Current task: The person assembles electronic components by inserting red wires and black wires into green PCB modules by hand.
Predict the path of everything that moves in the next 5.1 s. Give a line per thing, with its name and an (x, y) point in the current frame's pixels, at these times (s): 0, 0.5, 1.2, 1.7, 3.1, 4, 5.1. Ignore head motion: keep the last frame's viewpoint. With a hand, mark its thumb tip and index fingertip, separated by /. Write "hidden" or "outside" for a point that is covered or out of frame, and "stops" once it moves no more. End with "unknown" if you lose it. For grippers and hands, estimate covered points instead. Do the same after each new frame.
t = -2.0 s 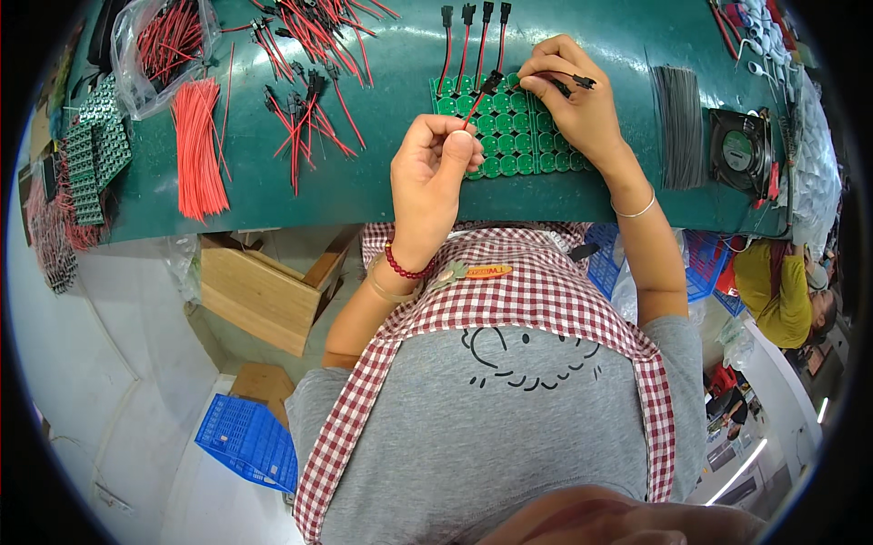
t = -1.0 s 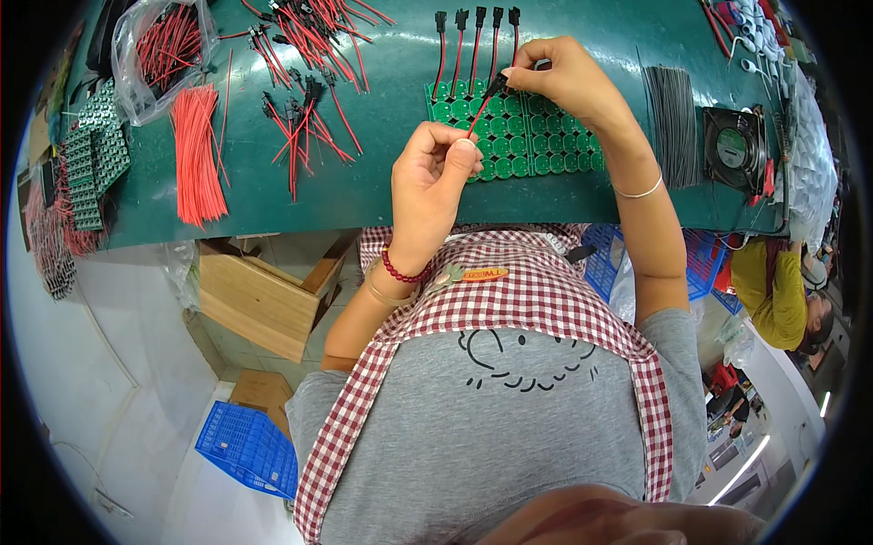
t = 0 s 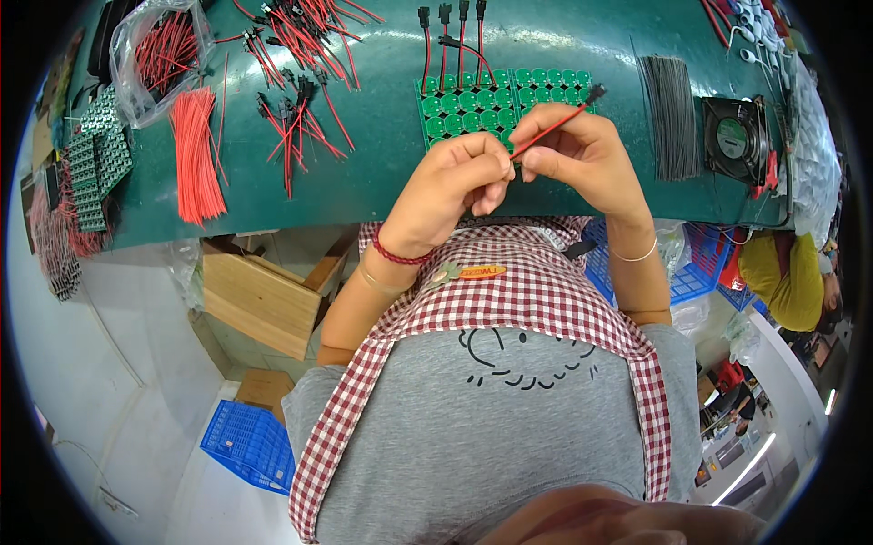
red-black wire with black connector: (555, 125) (564, 48) (559, 59) (542, 77) (565, 117) (558, 53) (520, 43)
red-black wire with black connector: hidden hidden (303, 87) (488, 104) (528, 101) (466, 96) (513, 103)
left hand: (503, 152)/(505, 170) (324, 115)/(298, 107) (306, 111)/(299, 103) (468, 149)/(478, 157) (510, 142)/(506, 140) (463, 135)/(462, 131) (498, 147)/(498, 146)
right hand: (527, 155)/(520, 147) (538, 70)/(537, 68) (531, 76)/(533, 71) (524, 110)/(533, 87) (529, 137)/(526, 131) (535, 71)/(539, 68) (524, 117)/(533, 110)

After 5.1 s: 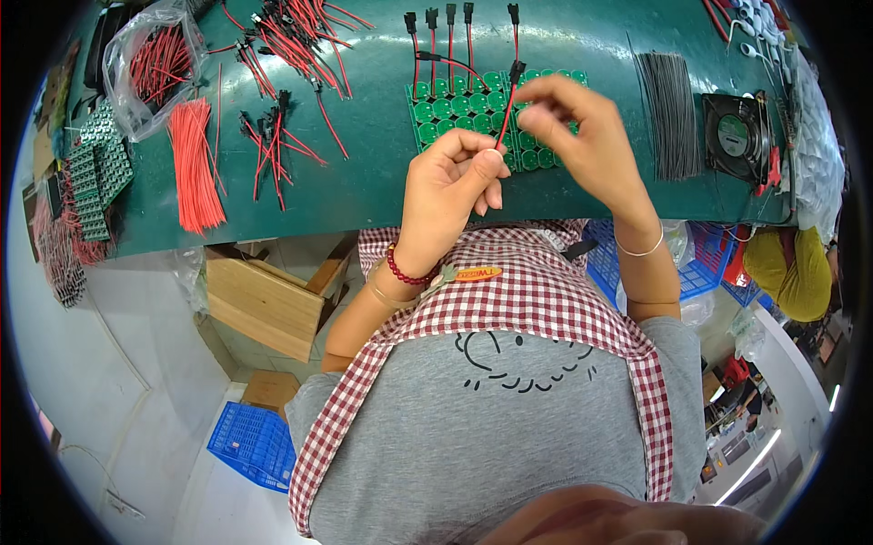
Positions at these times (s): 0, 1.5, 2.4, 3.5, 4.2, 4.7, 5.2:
red-black wire with black connector: (509, 105) (560, 58) (545, 42) (550, 49) stops
red-black wire with black connector: hidden (294, 111) (468, 111) (573, 125) (593, 63) (589, 67) (587, 68)
left hand: (495, 150)/(495, 149) (273, 95)/(266, 90) (461, 120)/(466, 132) (529, 157)/(527, 180) (321, 106)/(300, 111) (307, 117)/(296, 128) (298, 115)/(292, 107)
right hand: (520, 119)/(530, 112) (556, 67)/(559, 62) (537, 75)/(549, 72) (544, 160)/(539, 151) (567, 77)/(567, 75) stops

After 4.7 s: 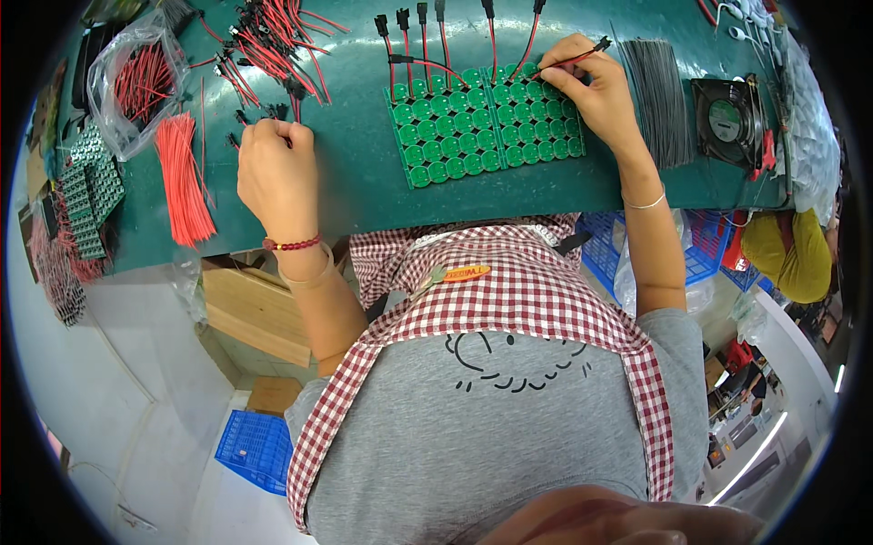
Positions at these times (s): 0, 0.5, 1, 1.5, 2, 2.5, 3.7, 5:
red-black wire with black connector: (573, 57) (571, 58) (568, 55) (568, 54) (565, 52) (548, 43) (564, 55) (564, 55)
red-black wire with black connector: (295, 109) (287, 102) (291, 101) (292, 99) (298, 98) (334, 92) (583, 55) (569, 58)
left hand: (291, 124)/(282, 135) (281, 123)/(275, 115) (286, 128)/(285, 116) (290, 125)/(287, 115) (293, 124)/(292, 115) (337, 129)/(348, 130) (440, 143)/(445, 140) (258, 122)/(253, 132)
right hand: (547, 72)/(546, 68) (545, 72)/(547, 67) (543, 71)/(544, 64) (543, 71)/(545, 66) (541, 70)/(543, 65) (534, 71)/(546, 70) (562, 69)/(563, 58) (564, 65)/(566, 57)

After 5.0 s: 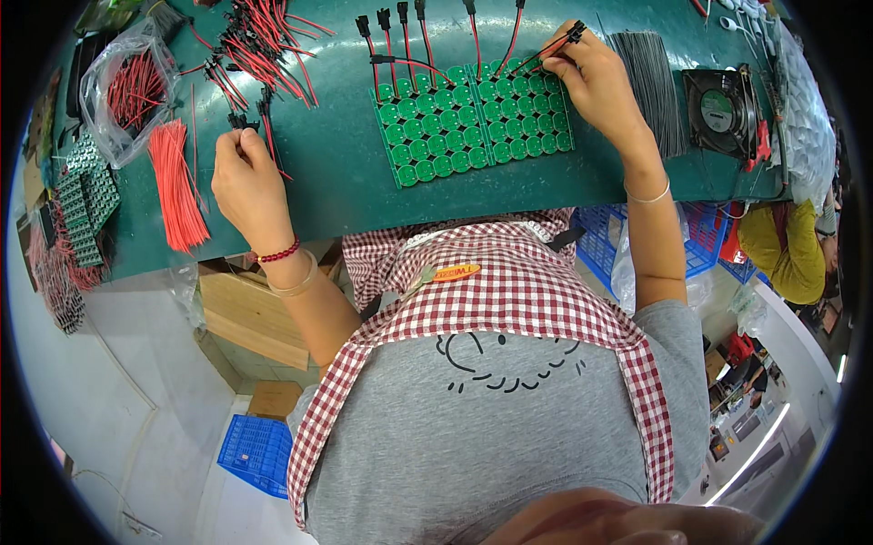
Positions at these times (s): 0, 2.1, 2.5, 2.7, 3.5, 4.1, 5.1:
red-black wire with black connector: (241, 136) (507, 139) (557, 114) (593, 86) (584, 46) (583, 46) (569, 40)
left hand: (247, 127)/(243, 137) (501, 135)/(506, 138) (517, 152)/(518, 164) (504, 153)/(506, 157) (446, 145)/(449, 147) (445, 142)/(447, 147) unknown
right hand: (551, 60)/(552, 51) (542, 95)/(550, 88) (538, 135)/(531, 130) (563, 99)/(560, 95) (563, 60)/(563, 57) (564, 57)/(564, 54) (560, 51)/(560, 47)

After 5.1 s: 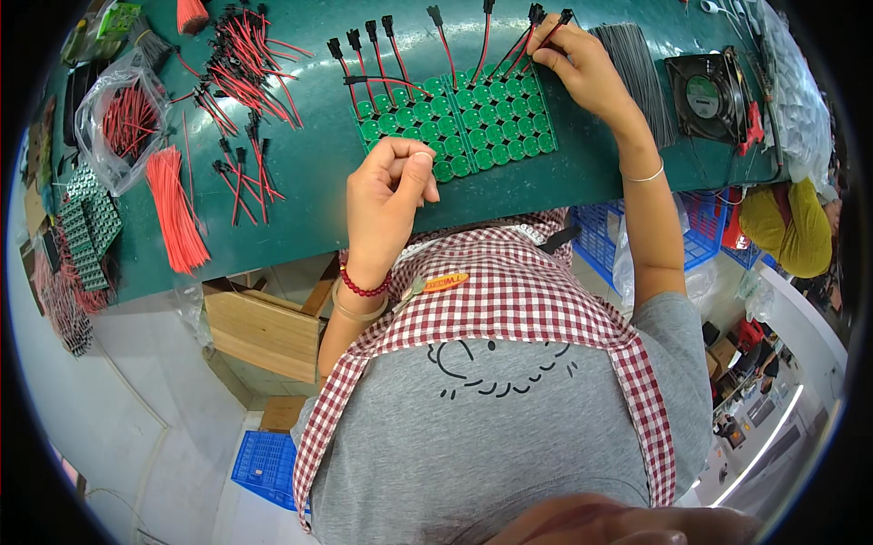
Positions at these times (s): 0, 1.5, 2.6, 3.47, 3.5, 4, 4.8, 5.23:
red-black wire with black connector: (547, 40) (472, 95) stops
small bunch of red wires: hidden hidden hidden (179, 199) (176, 199) (198, 178) (217, 206) (211, 213)
right hand: (538, 51)/(538, 47) (577, 90)/(580, 72) (626, 101)/(640, 96) (636, 91)/(646, 97) (637, 90)/(647, 96) (643, 85)/(642, 79) (557, 98)/(551, 74) (307, 209)/(315, 207)

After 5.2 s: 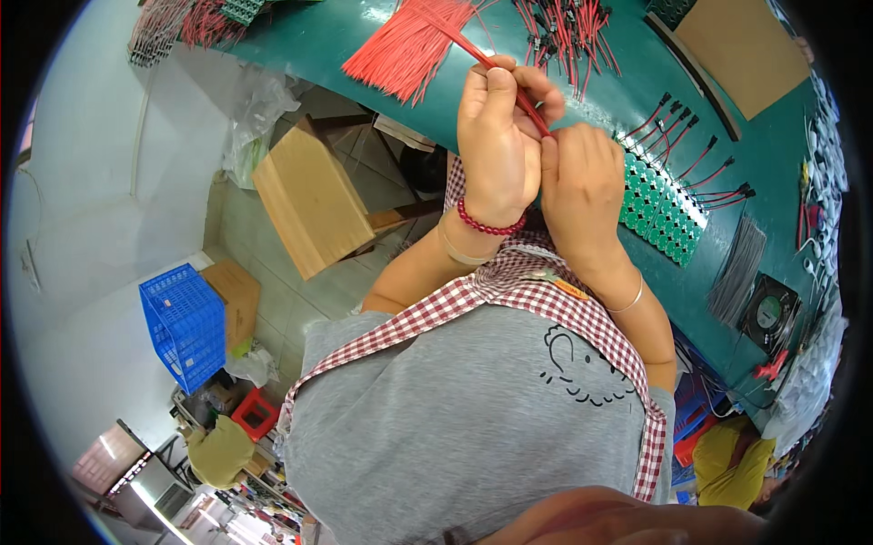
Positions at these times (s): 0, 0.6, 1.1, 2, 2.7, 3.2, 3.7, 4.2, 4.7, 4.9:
large bundle of red wires: (406, 48) (406, 48) (406, 48) (406, 48) (460, 43) (464, 31) (461, 46) (453, 22) (482, 5) (483, 17)
small bunch of red wires: (488, 64) (402, 38) (458, 51) (474, 35) hidden hidden hidden hidden hidden hidden
left hand: (498, 65)/(511, 64) (390, 24)/(399, 22) (456, 45)/(471, 37) outside (435, 34)/(403, 26) (484, 50)/(456, 32) (458, 36)/(454, 36) (442, 26)/(436, 17) (500, 35)/(492, 7) (509, 49)/(499, 28)
right hand: (543, 142)/(553, 148) (535, 143)/(541, 136) (517, 144)/(533, 136) (491, 97)/(507, 115) (489, 74)/(488, 76) (561, 67)/(533, 49) (531, 51)/(532, 29) (553, 60)/(542, 34) (439, 5)/outside (445, 36)/outside

